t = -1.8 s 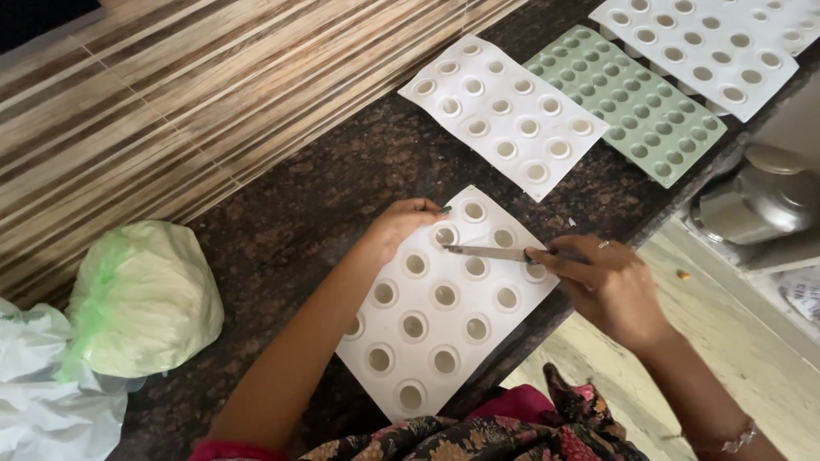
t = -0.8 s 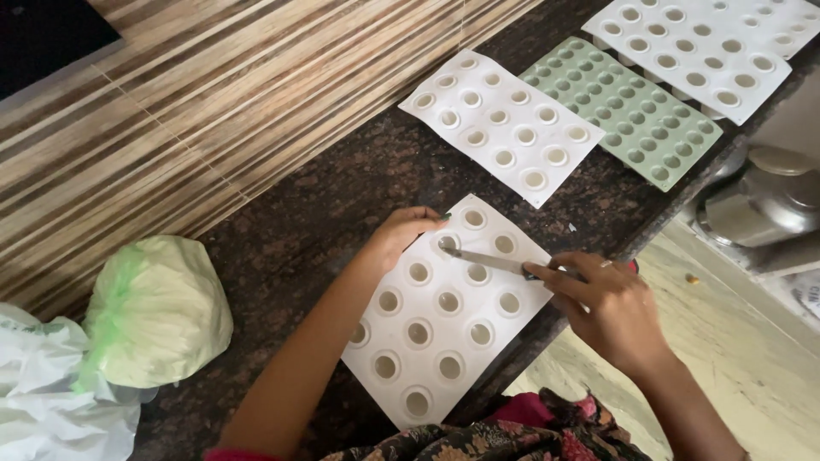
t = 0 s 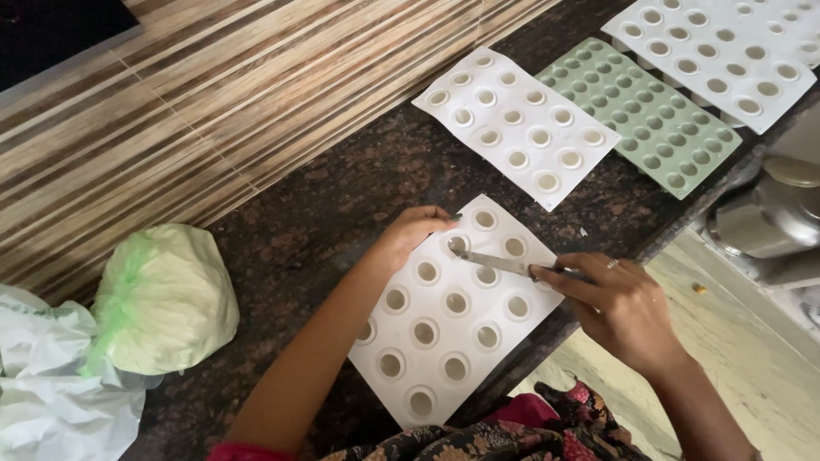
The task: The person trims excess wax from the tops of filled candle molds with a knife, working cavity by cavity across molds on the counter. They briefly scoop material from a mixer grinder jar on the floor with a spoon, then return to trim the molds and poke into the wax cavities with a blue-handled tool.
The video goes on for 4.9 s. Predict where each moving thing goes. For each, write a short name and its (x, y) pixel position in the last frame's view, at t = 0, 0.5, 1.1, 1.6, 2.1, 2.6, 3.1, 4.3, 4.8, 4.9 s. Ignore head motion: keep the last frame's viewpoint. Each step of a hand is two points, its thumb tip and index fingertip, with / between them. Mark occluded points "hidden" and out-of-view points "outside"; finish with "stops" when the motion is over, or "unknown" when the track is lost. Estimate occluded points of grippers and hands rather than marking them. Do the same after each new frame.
knife with blue and black handle: (528, 269) (528, 270) (531, 267) (539, 260) (530, 250) (525, 259) (521, 263) hidden hidden hidden
left hand: (455, 224)/(452, 225) (455, 225)/(451, 228) (454, 227)/(450, 230) (456, 228)/(450, 231) (454, 227)/(449, 229) (454, 228)/(448, 229) (450, 225)/(446, 228) (428, 260)/(425, 220) (438, 255)/(431, 231) (439, 255)/(433, 232)
right hand: (573, 302)/(540, 274) (578, 302)/(537, 269) (583, 288)/(547, 268) (591, 280)/(557, 260) (587, 258)/(540, 247) (565, 274)/(535, 253) (553, 281)/(528, 253) unknown

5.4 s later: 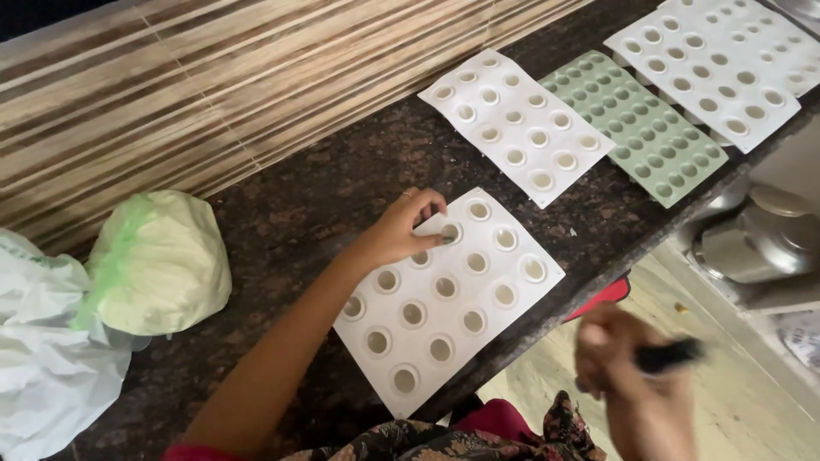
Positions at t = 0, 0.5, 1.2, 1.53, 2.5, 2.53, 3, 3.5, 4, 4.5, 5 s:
knife with blue and black handle: (666, 355) (596, 310) (492, 306) (480, 303) (479, 293) (478, 292) (475, 276) (476, 295) (465, 306) (462, 297) (461, 293)
left hand: (443, 241)/(439, 217) (438, 245)/(434, 221) (367, 188)/(384, 199) (412, 230)/(406, 236) (413, 225)/(411, 236) (412, 225)/(410, 237) (414, 223)/(411, 236) (414, 226)/(411, 238) (415, 226)/(413, 236) (414, 227)/(412, 239) (415, 229)/(411, 242)
right hand: (598, 339)/(595, 349) (536, 330)/(536, 343) (517, 335)/(498, 299) (522, 344)/(484, 299) (518, 327)/(477, 291) (516, 328)/(476, 291) (521, 304)/(472, 274) (509, 337)/(469, 291) (477, 347)/(462, 306) (475, 342)/(458, 298) (475, 332)/(459, 291)

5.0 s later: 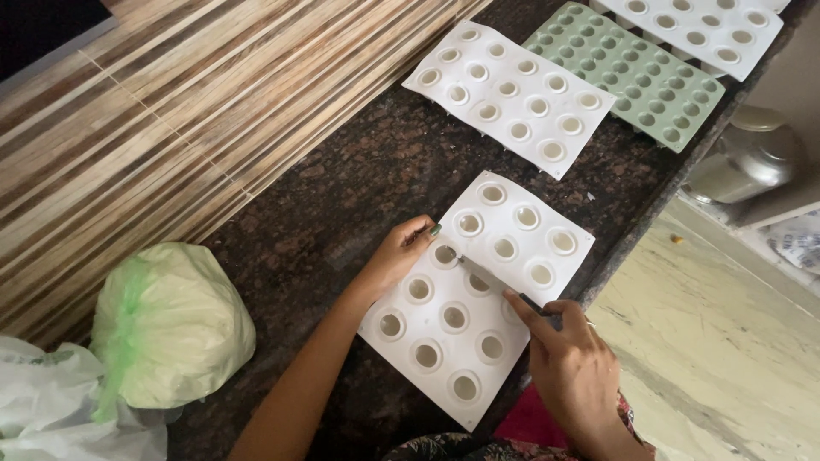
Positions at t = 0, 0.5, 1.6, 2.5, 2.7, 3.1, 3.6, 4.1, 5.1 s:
knife with blue and black handle: (511, 293) (514, 288) (422, 239) (489, 207) (467, 188) (443, 174) (429, 171) (421, 181) (435, 247)
white wax trimmings: hidden hidden (369, 258) hidden hidden hidden hidden hidden (388, 253)
left hand: (437, 232)/(435, 247) (434, 233)/(432, 246) (375, 224)/(383, 241) (402, 235)/(397, 254) (404, 244)/(401, 246) (407, 246)/(404, 244) (403, 249)/(402, 246) (401, 250)/(400, 248) (408, 265)/(403, 243)
right hand: (536, 332)/(510, 293) (542, 327)/(509, 287) (447, 256)/(445, 236) (515, 202)/(503, 190) (493, 180)/(478, 171) (452, 166)/(447, 160) (434, 172)/(432, 167) (426, 186)/(419, 181) (435, 267)/(440, 236)

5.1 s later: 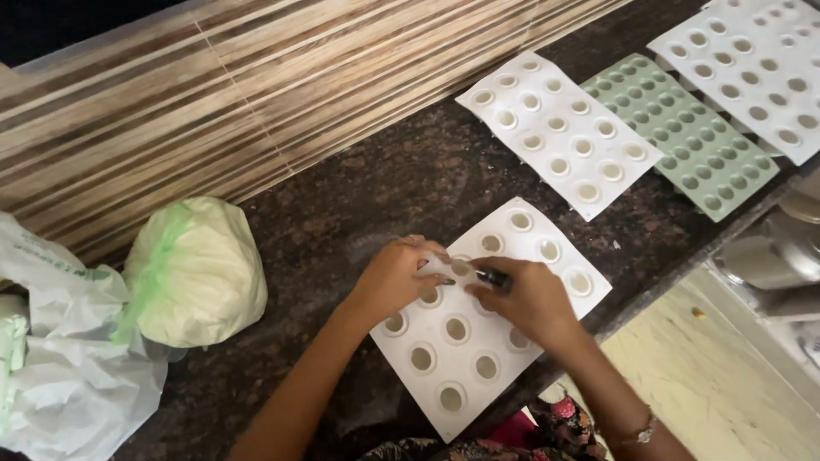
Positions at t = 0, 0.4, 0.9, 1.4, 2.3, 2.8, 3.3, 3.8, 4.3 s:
knife with blue and black handle: (477, 271) (475, 256) (447, 229) (503, 302) (514, 366) (504, 372) (510, 374) (506, 373) (508, 365)
white wax trimmings: (430, 266) (434, 259) (394, 260) (404, 270) (418, 284) stops
left hand: (448, 283)/(447, 260) (443, 277)/(444, 265) (389, 245)/(397, 249) (398, 237)/(387, 269) (437, 316)/(438, 299) (435, 321)/(438, 302) (437, 322)/(440, 302) (437, 322)/(439, 303) (433, 317)/(438, 300)
right hand: (473, 291)/(483, 262) (477, 284)/(481, 271) (431, 276)/(435, 268) (518, 346)/(507, 307) (560, 429)/(520, 370) (534, 437)/(503, 371) (558, 437)/(514, 372) (550, 445)/(504, 362) (548, 425)/(500, 353)

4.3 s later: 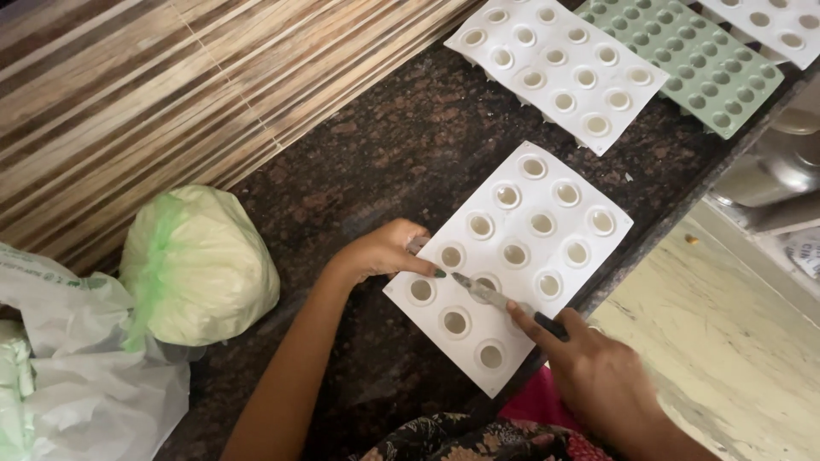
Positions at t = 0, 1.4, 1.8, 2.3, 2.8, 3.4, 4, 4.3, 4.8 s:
knife with blue and black handle: (516, 307) (525, 311) (547, 298) (465, 229) (386, 195) (426, 258) (423, 274) (432, 280) (424, 211)
white wax trimmings: (416, 243) (414, 247) (405, 240) (386, 251) (385, 244) (389, 250) (392, 256) (392, 255) (404, 220)
left hand: (434, 274)/(437, 256) (434, 275)/(434, 262) (427, 254)/(421, 254) (399, 216)/(396, 242) (389, 200)/(403, 227) (411, 263)/(416, 260) (420, 265)/(420, 263) (421, 265)/(420, 266) (398, 203)/(415, 222)
right hand: (563, 358)/(508, 297) (558, 367)/(525, 310) (550, 334)/(552, 288) (478, 256)/(484, 229) (401, 231)/(401, 204) (454, 280)/(441, 248) (455, 282)/(438, 249) (466, 284)/(437, 250) (434, 234)/(426, 212)

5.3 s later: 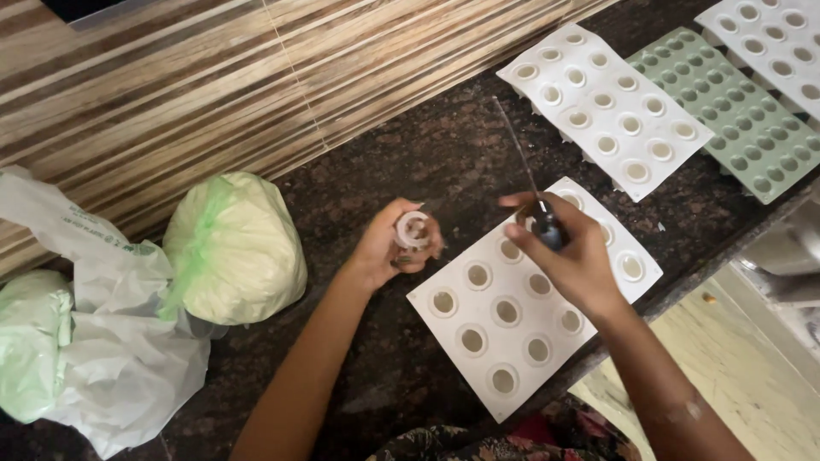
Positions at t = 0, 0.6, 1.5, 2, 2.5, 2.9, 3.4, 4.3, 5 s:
knife with blue and black handle: (536, 199) (516, 361) (509, 375) (492, 384) (497, 381) (503, 365) (520, 302) (478, 252) (419, 252)
white wax trimmings: (411, 230) (412, 276) (413, 342) (420, 357) (423, 354) (419, 353) (407, 350) (406, 348) (398, 354)
left hand: (414, 205)/(429, 240) (405, 294)/(401, 329) (441, 337)/(441, 348) (444, 347)/(439, 363) (446, 344)/(447, 356) (443, 343)/(442, 360) (434, 344)/(434, 360) (437, 349)/(433, 367) (434, 352)/(435, 361)
right hand: (507, 236)/(501, 209) (551, 410)/(521, 359) (557, 442)/(511, 371) (516, 460)/(493, 376) (514, 453)/(489, 367) (531, 421)/(491, 350) (557, 322)/(493, 297) (513, 253)/(452, 268) (441, 228)/(415, 288)

